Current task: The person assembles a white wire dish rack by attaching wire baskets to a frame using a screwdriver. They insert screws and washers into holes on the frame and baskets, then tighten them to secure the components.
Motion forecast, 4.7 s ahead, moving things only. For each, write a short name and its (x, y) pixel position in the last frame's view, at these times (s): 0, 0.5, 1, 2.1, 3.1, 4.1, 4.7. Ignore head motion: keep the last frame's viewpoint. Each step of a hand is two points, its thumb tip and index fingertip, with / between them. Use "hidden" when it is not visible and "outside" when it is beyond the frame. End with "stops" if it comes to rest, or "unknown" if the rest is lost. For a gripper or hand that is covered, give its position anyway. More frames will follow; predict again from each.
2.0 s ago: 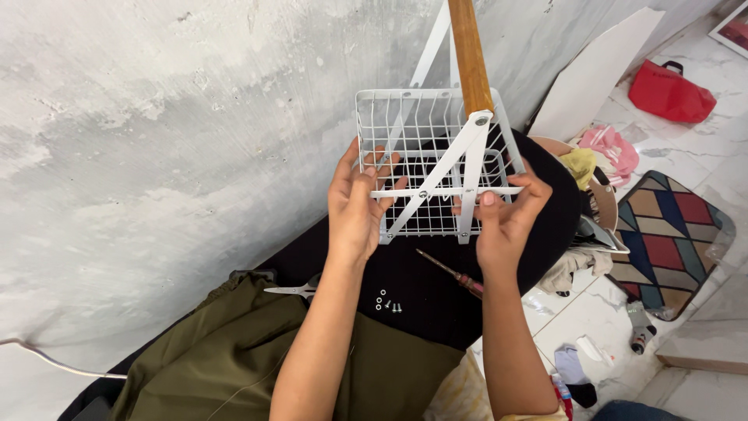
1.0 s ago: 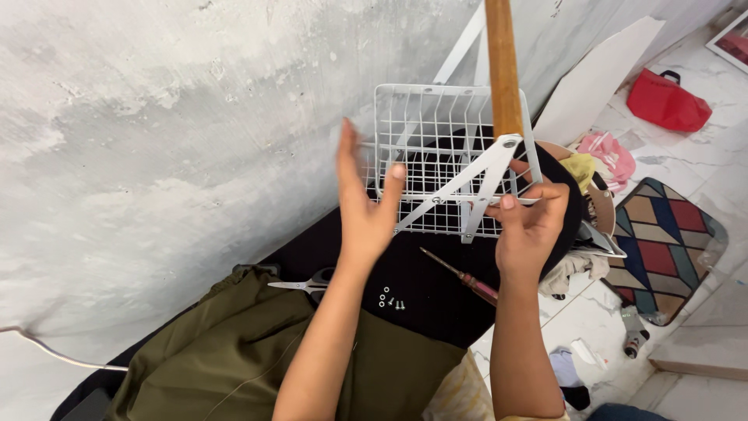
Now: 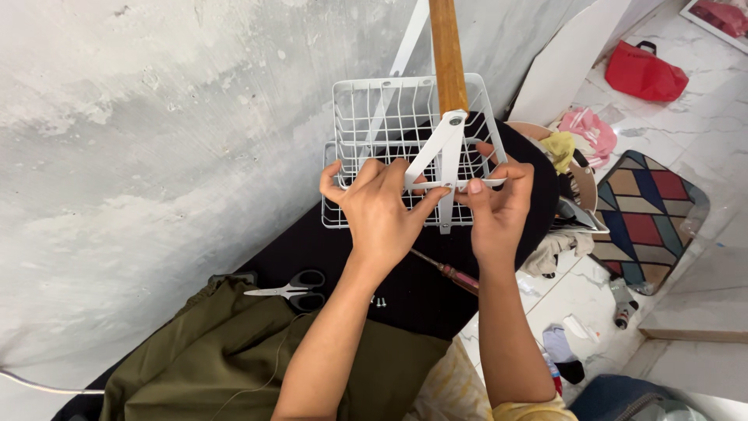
small silver screw: (379, 302) (379, 302) hidden (454, 181) stops
right hand: (472, 176)/(494, 171) (401, 287)/(402, 279) (384, 307)/(381, 289) (460, 185)/(475, 167) (454, 190)/(474, 169) (466, 230)/(464, 229) (453, 166)/(442, 157)

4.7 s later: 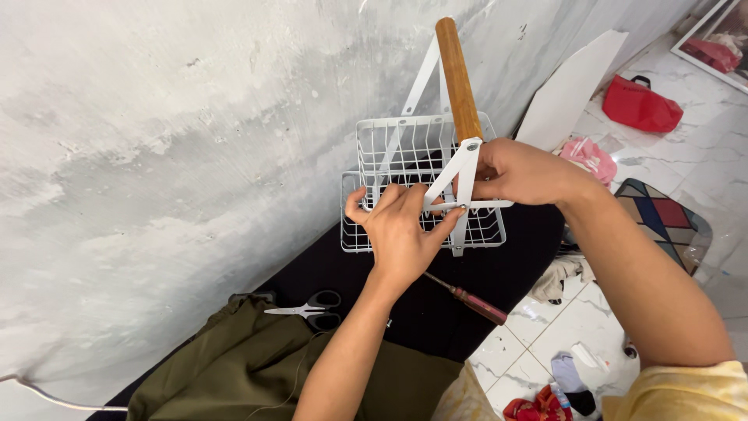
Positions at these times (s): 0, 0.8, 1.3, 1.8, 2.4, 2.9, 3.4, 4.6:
red-handled screwdriver: (460, 294) (460, 294) (460, 294) (460, 294) (460, 294) (457, 295) (522, 277) (505, 259)
small silver screw: (463, 207) (464, 207) (465, 206) (462, 206) (460, 203) (456, 193) stops
left hand: (458, 209)/(429, 196) (459, 208)/(430, 197) (459, 207)/(430, 196) (457, 206)/(428, 195) (454, 204)/(425, 197) (453, 196)/(423, 191) (451, 202)/(452, 177) (445, 195)/(453, 187)
right hand: (463, 193)/(452, 185) (462, 196)/(449, 189) (458, 186)/(449, 186) (463, 176)/(459, 182) (505, 209)/(514, 203) (456, 308)/(454, 287) (518, 305)/(533, 277) (506, 283)/(525, 263)

